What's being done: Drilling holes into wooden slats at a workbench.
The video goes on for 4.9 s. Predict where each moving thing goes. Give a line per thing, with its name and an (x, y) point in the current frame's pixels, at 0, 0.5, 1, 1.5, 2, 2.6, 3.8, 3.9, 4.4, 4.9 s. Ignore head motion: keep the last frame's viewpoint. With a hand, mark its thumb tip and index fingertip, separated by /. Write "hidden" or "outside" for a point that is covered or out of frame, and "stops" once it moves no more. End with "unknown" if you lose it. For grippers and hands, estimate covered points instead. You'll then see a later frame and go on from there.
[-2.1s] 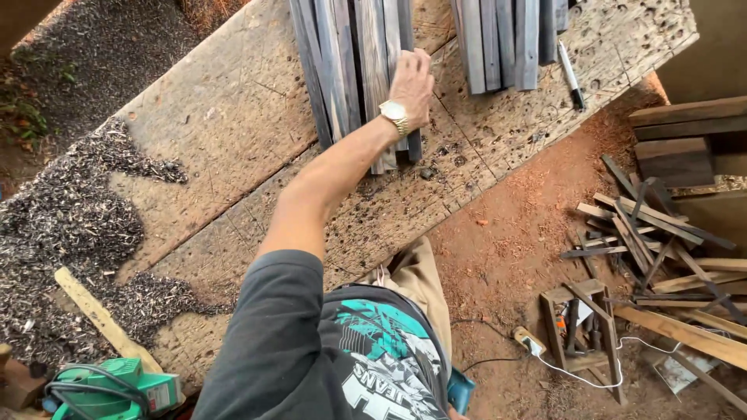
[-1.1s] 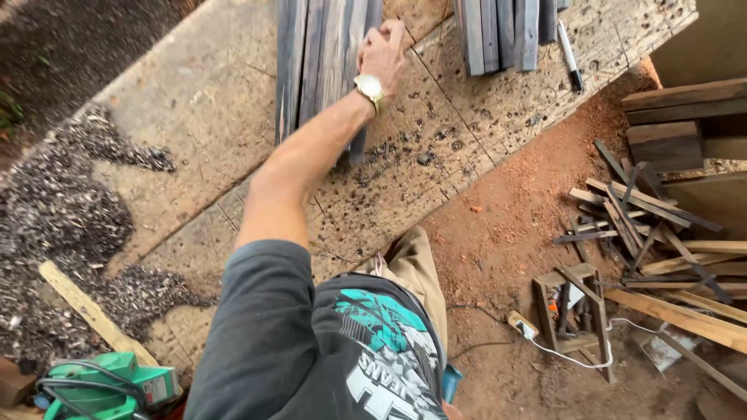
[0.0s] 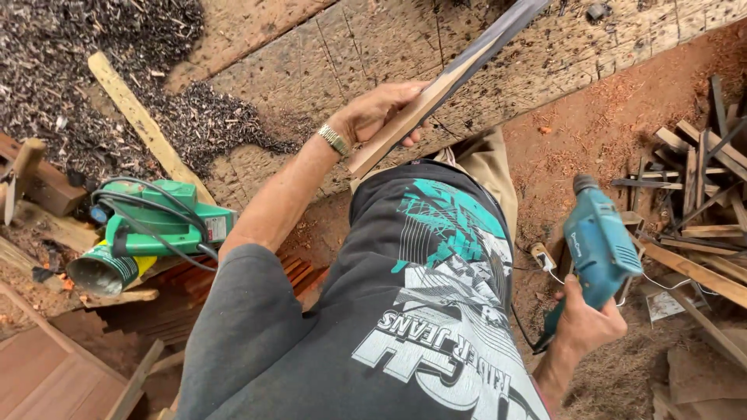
teal electric drill: (600, 243) (558, 209) (533, 204) (518, 204) (526, 207) (519, 196) (507, 175) (508, 174) (507, 172) (526, 172)
two-tone dark and tan wooden slat: (449, 82) (441, 86) (437, 94) (433, 100) (433, 93) (391, 84) (380, 75) stops
left hand: (415, 88)/(436, 83) (384, 121)/(395, 131) (375, 123)/(389, 131) (382, 129)/(397, 143) (381, 124)/(380, 140) (326, 99)/(329, 73) (437, 89)/(435, 64) (437, 89)/(435, 65) (435, 88)/(434, 64) (436, 93)/(430, 70)
right hand: (572, 276)/(583, 274) (535, 262)/(545, 260) (514, 257)/(529, 253) (503, 253)/(520, 252) (509, 253)/(523, 255) (500, 251)/(520, 256) (492, 228)/(512, 230) (492, 228)/(513, 229) (491, 225)/(512, 222) (501, 227)/(516, 227)

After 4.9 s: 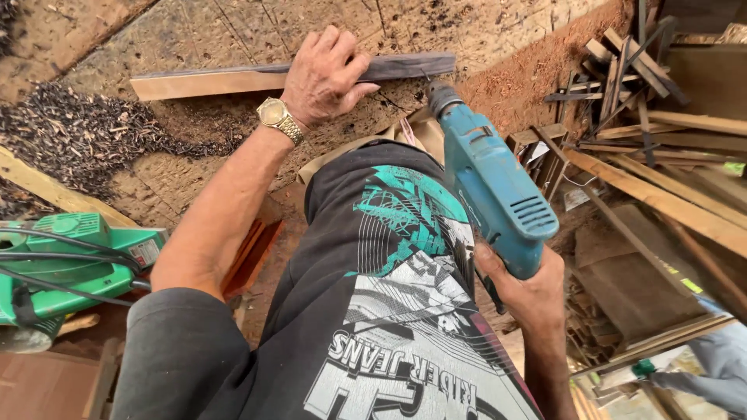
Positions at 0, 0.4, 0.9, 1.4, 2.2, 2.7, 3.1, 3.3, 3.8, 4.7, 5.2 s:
teal electric drill: (495, 181) (486, 170) (482, 179) (473, 175) (465, 171) (471, 176) (476, 177) (477, 179) (474, 178) (471, 174) (470, 171)
two-tone dark and tan wooden slat: (293, 77) (277, 65) (273, 67) (266, 68) (261, 71) stops
left hand: (374, 86)/(360, 61) (376, 68)/(358, 42) (377, 68)/(355, 47) (374, 64)/(350, 52) (372, 66)/(348, 54) (369, 65)/(347, 52) stops
right hand: (480, 250)/(493, 240) (469, 241)/(475, 237) (467, 244)/(480, 249) (472, 243)/(489, 238) (475, 245)/(493, 215) (481, 249)/(497, 222) (486, 252)/(499, 233) (486, 253)/(502, 229) (485, 252)/(508, 211) (483, 246)/(505, 202) (485, 240)/(506, 198)

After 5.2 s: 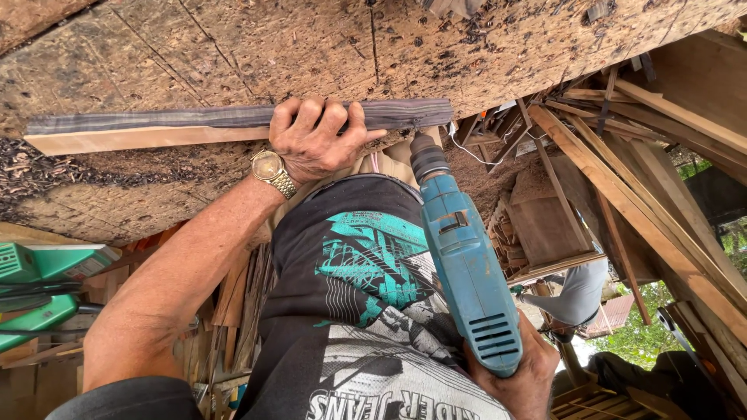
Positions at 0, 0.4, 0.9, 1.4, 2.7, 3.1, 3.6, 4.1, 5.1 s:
teal electric drill: (466, 257) (465, 257) (464, 256) (463, 254) (461, 250) (457, 227) (487, 285) (452, 274) (448, 265)
two-tone dark and tan wooden slat: (242, 125) (240, 125) (240, 123) (237, 123) (237, 129) (232, 110) (241, 126) (336, 101) (388, 121)
left hand: (376, 129)/(358, 114) (376, 128)/(360, 114) (374, 126)/(360, 113) (377, 125)/(358, 113) (371, 127)/(354, 115) (374, 125)/(347, 113) (367, 145)/(336, 109) (255, 111)/(232, 103) (249, 129)/(239, 120)
right hand: (470, 335)/(496, 300) (469, 333)/(493, 302) (472, 337)/(492, 303) (471, 339)/(496, 296) (474, 335)/(495, 295) (462, 307)/(486, 302) (467, 355)/(482, 345) (436, 340)/(449, 328) (431, 328)/(446, 315)

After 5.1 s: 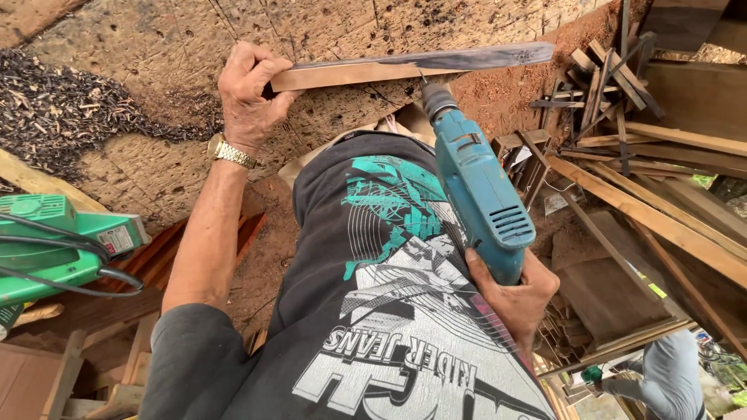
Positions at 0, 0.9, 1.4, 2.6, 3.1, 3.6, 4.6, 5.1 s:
teal electric drill: (479, 181) (474, 179) (473, 177) (472, 185) (473, 177) (475, 183) (484, 215) (487, 219)
two-tone dark and tan wooden slat: (409, 66) (409, 66) (407, 66) (399, 58) (399, 54) stops
left hand: (294, 84)/(287, 66) (294, 84)/(287, 66) (293, 83)/(284, 64) (385, 72)/(366, 48) (385, 65)/(365, 45) stops
right hand: (471, 252)/(485, 241) (468, 251)/(484, 241) (470, 248)/(486, 236) (479, 257)/(505, 237) (483, 247)/(503, 221) (490, 255)/(515, 216) (530, 270)/(546, 249) (538, 276)/(558, 249)

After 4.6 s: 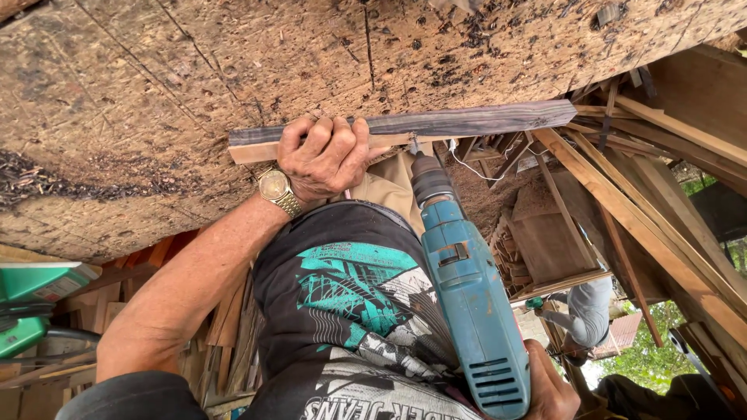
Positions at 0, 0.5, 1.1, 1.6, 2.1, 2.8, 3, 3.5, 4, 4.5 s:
teal electric drill: (469, 289) (471, 287) (474, 288) (474, 288) (474, 286) (473, 283) (472, 283) (472, 281) (473, 281) (466, 273)
left hand: (379, 141)/(361, 121) (377, 141)/(360, 121) (373, 136)/(360, 119) (367, 134)/(359, 118) (370, 135)/(359, 119) (363, 136)/(359, 119) (369, 133)/(361, 119) (366, 135)/(360, 120) (358, 136)/(361, 120) (355, 138)/(360, 122)
right hand: (506, 367)/(524, 340) (512, 368)/(534, 337) (524, 364)/(534, 336) (525, 360)/(534, 335) (513, 368)/(534, 335) (504, 372)/(534, 333) (502, 367)/(531, 330) (503, 358)/(530, 326) (502, 356)/(527, 323) (482, 345)/(496, 315)

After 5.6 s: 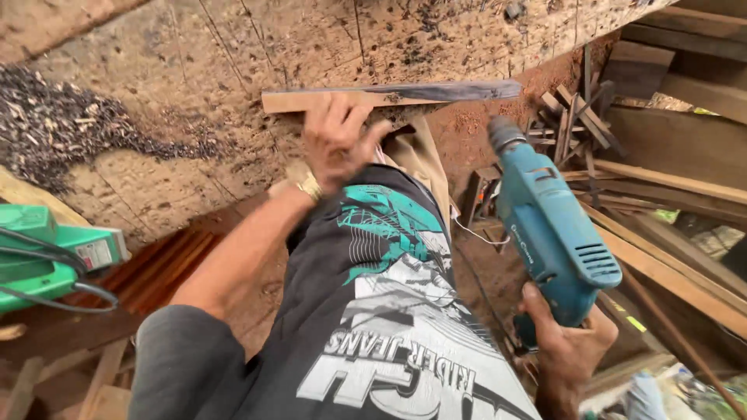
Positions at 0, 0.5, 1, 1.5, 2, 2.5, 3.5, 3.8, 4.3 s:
teal electric drill: (553, 222) (548, 249) (498, 225) (475, 200) (465, 194) (463, 191) (466, 179) stops
two-tone dark and tan wooden slat: (391, 96) (349, 57) (300, 85) (305, 79) (298, 80) (296, 79) (285, 70) stops
left hand: (388, 119)/(376, 106) (382, 64)/(387, 86) (316, 86)/(307, 65) (349, 106)/(320, 66) (348, 93)/(322, 68) (336, 95)/(321, 69) (385, 88)/(372, 55) stops
right hand: (528, 289)/(534, 288) (519, 298)/(526, 294) (481, 282)/(489, 275) (465, 259)/(479, 251) (457, 254)/(472, 243) (455, 251)/(471, 241) (458, 245)/(479, 240) (456, 241)/(480, 235) (462, 250)/(481, 240)

